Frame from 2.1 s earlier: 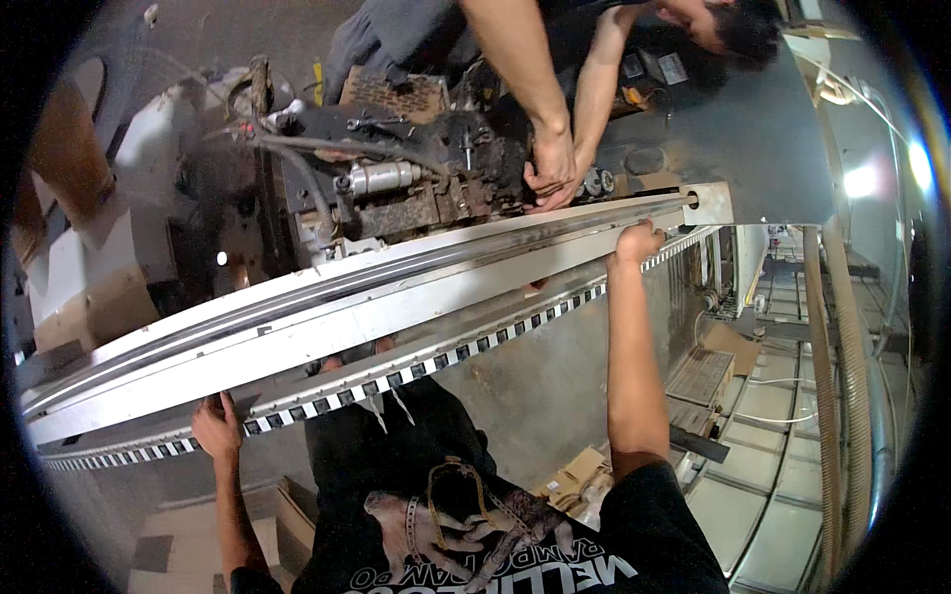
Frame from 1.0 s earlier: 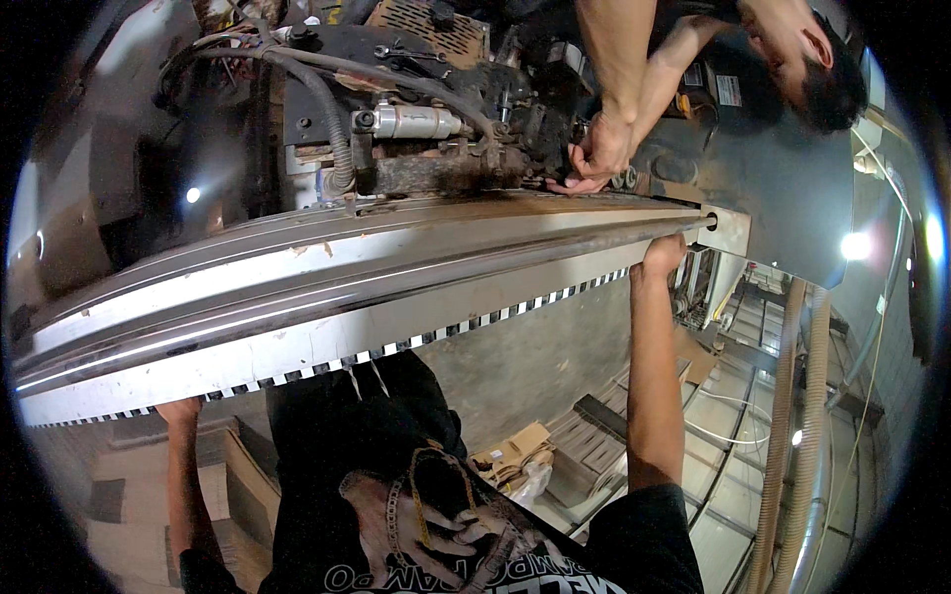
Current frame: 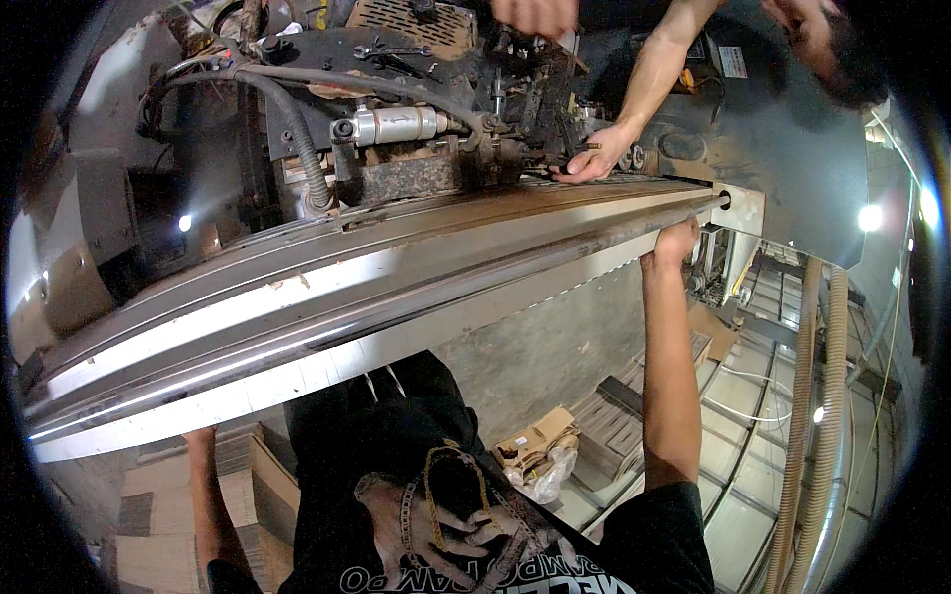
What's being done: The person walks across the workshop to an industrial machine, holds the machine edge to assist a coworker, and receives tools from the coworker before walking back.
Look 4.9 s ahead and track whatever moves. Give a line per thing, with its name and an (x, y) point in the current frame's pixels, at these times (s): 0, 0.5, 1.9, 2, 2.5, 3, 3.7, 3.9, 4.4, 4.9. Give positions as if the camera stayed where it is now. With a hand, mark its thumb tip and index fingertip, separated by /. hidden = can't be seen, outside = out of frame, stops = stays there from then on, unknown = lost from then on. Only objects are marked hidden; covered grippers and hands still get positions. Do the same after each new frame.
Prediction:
left hand: (208, 391)/(190, 377) (206, 387)/(191, 373) (209, 381)/(187, 370) (208, 380)/(189, 373) (202, 380)/(187, 373) (201, 378)/(185, 371) (208, 372)/(185, 366) (204, 371)/(185, 367) (202, 374)/(182, 366) (189, 361)/(182, 359)

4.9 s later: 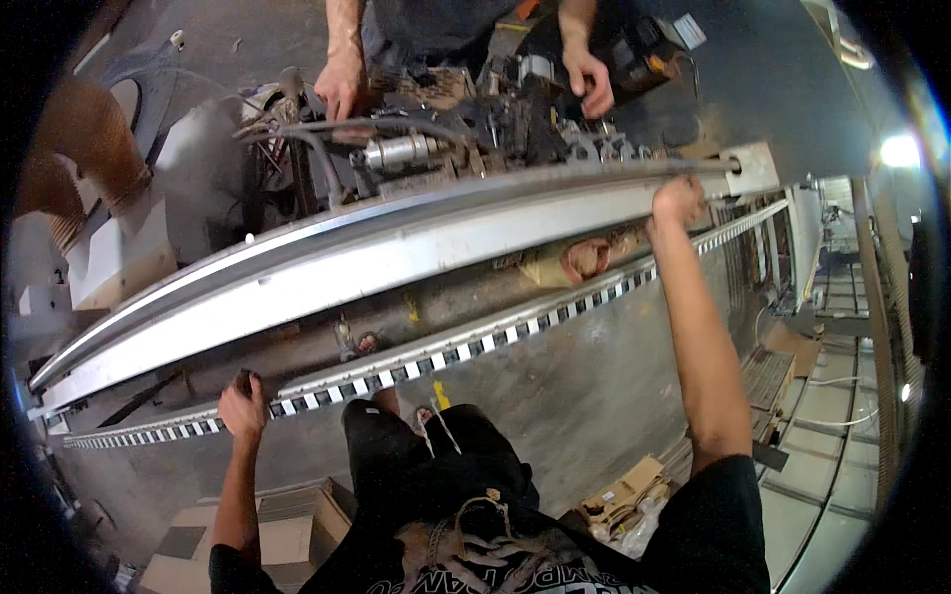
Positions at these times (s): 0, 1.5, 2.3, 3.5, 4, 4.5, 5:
left hand: (248, 378)/(243, 379) (175, 358)/(186, 355) (172, 359)/(178, 363) (179, 354)/(182, 353) (242, 367)/(239, 372) (252, 371)/(246, 372) (245, 377)/(239, 389)
right hand: (683, 174)/(694, 178) (490, 328)/(486, 318) (489, 327)/(487, 308) (489, 323)/(485, 315) (482, 301)/(487, 307) (488, 287)/(495, 299) (474, 294)/(486, 308)

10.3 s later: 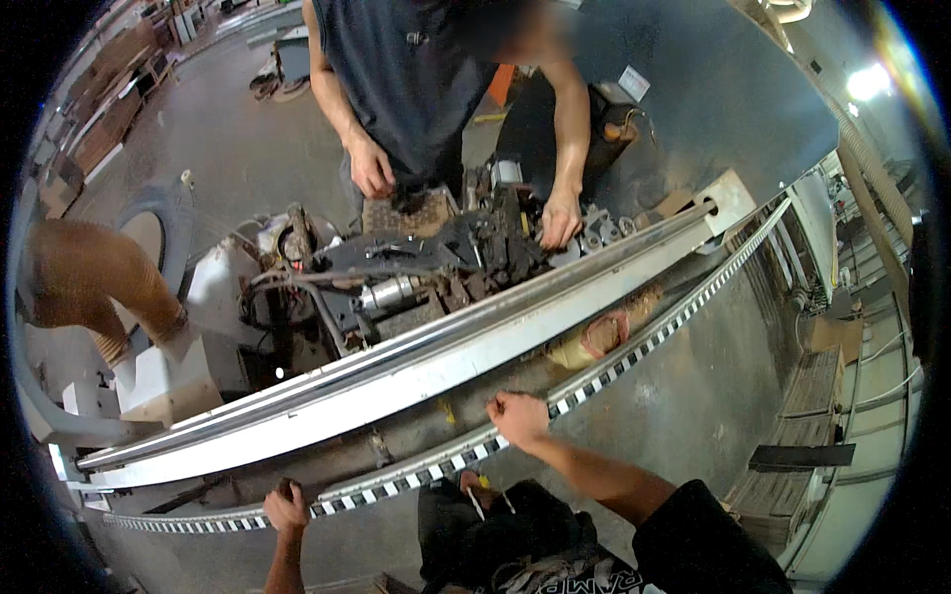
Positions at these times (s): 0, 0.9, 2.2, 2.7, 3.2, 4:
left hand: (292, 486)/(291, 489) (296, 485)/(294, 489) (294, 484)/(293, 487) (307, 494)/(298, 490) (340, 585)/(345, 585) outside
right hand: (491, 403)/(502, 408) (496, 403)/(507, 400) (493, 403)/(506, 403) (509, 404)/(513, 401) (268, 545)/(253, 519) (145, 549)/(133, 532)

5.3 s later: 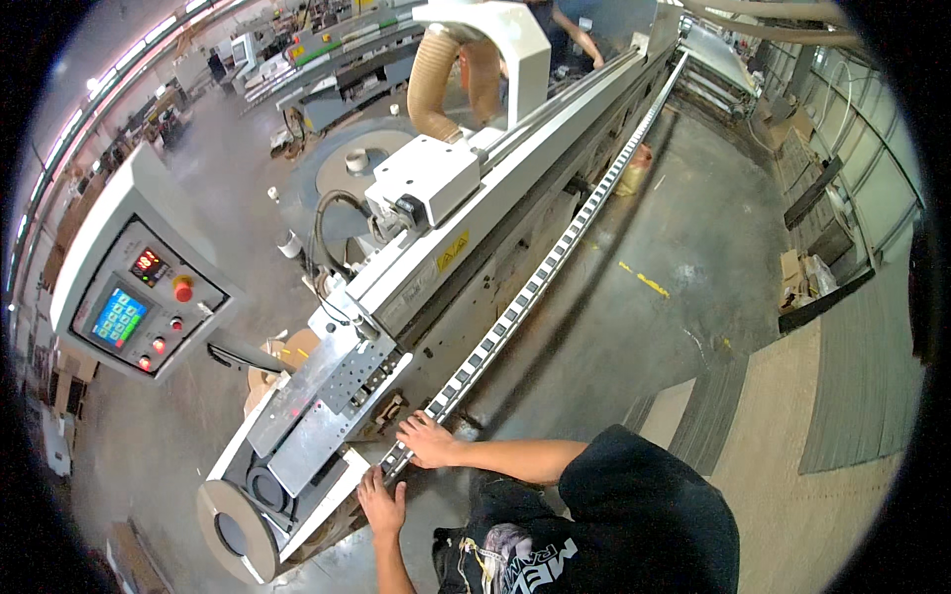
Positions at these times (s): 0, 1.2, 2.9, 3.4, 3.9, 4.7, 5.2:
left hand: (402, 485)/(377, 469) (390, 472)/(383, 463) (393, 447)/(384, 443) (570, 358)/(551, 349) (628, 313)/(605, 311) (684, 221)/(676, 229) (568, 219)/(558, 231)
right hand: (416, 460)/(401, 434) (419, 455)/(411, 427) (486, 418)/(486, 401) (504, 384)/(499, 373) (555, 341)/(552, 331) (642, 263)/(642, 263) (612, 196)/(607, 190)

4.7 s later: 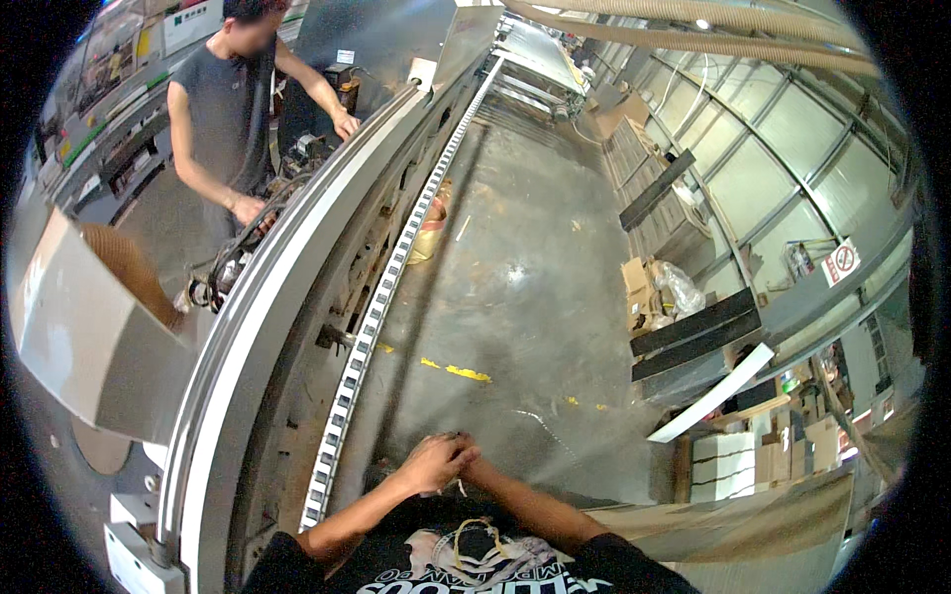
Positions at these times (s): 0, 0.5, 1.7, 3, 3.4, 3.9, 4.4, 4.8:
left hand: (473, 453)/(463, 451) (310, 459)/(306, 469) (304, 464)/(305, 475) (302, 458)/(308, 469) (301, 459)/(308, 469) (306, 463)/(307, 472) stops
right hand: (430, 459)/(431, 450) (367, 387)/(360, 370) (367, 276)/(378, 276) (364, 272)/(373, 267) (362, 270)/(373, 265) (367, 273)/(379, 275) stops

